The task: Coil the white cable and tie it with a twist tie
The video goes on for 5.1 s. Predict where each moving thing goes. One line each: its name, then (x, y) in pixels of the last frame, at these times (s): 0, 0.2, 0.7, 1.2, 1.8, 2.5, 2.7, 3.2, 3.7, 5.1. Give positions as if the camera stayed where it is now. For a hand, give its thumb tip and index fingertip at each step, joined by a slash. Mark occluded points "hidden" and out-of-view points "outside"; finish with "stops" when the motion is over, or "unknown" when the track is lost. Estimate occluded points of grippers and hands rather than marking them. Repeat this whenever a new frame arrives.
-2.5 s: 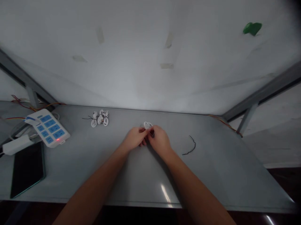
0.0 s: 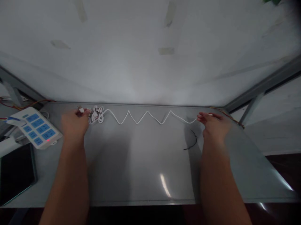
white charging cable: (142, 117) (144, 120) (146, 119) (146, 119) (146, 118) (150, 132) (150, 135) (149, 130) (147, 126) (147, 126)
left hand: (91, 110)/(89, 114) (97, 105)/(97, 108) (143, 126)/(145, 123) (146, 128)/(148, 126) (128, 114)/(130, 116) (144, 126)/(144, 130) (148, 128)/(148, 131) (146, 120)/(149, 124) (142, 117)/(147, 119) (145, 121)/(148, 124)

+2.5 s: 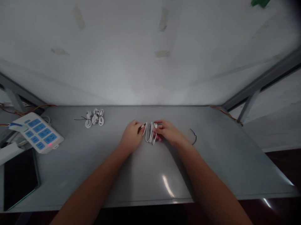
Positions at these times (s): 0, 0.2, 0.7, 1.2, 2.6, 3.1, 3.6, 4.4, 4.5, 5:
white charging cable: (150, 133) (150, 135) (149, 131) (147, 126) (147, 127) (146, 126) (154, 135) (156, 141) (155, 141) (142, 126)
black twist tie: (196, 139) (196, 139) (196, 139) (196, 139) (196, 139) (174, 134) (159, 129) (153, 149) (152, 148) (141, 127)
left hand: (144, 127)/(144, 131) (148, 129)/(148, 131) (146, 121)/(149, 125) (142, 118)/(146, 120) (145, 122)/(148, 125) (145, 124)/(147, 123) (153, 131)/(155, 132) (154, 136)/(156, 138) (154, 136)/(156, 137) (140, 123)/(139, 124)
right hand: (151, 130)/(153, 125) (148, 132)/(148, 127) (153, 121)/(152, 121) stops

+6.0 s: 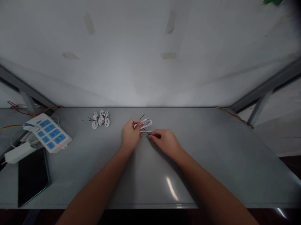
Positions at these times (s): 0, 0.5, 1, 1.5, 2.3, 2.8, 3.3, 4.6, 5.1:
white charging cable: (143, 125) (150, 128) (153, 132) (152, 132) (153, 133) (152, 129) (151, 130) (156, 130) (154, 127)
black twist tie: (142, 127) (152, 126) (154, 129) (153, 129) (154, 130) (153, 129) (153, 129) (154, 130) (156, 127)
left hand: (141, 123)/(140, 124) (147, 127)/(150, 126) (151, 130)/(155, 128) (150, 128)/(153, 128) (153, 127)/(155, 130) (153, 128)/(155, 127) (153, 127)/(153, 127) (157, 135)/(157, 129) (150, 128)/(155, 137)
right hand: (150, 136)/(149, 139) (156, 130)/(153, 132) (158, 130)/(156, 134) (156, 129)/(158, 132) (157, 129)/(158, 132) (158, 128)/(162, 130) (156, 130)/(157, 134) (153, 133)/(155, 135) (158, 129)/(158, 131)

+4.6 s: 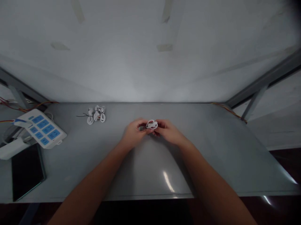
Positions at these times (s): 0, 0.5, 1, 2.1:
left hand: (153, 130)/(153, 124) (146, 124)/(151, 132) (148, 122)/(150, 132) (148, 123)/(145, 119)
right hand: (149, 128)/(151, 130) (154, 124)/(154, 127) (155, 132)/(150, 134) (150, 122)/(150, 124)

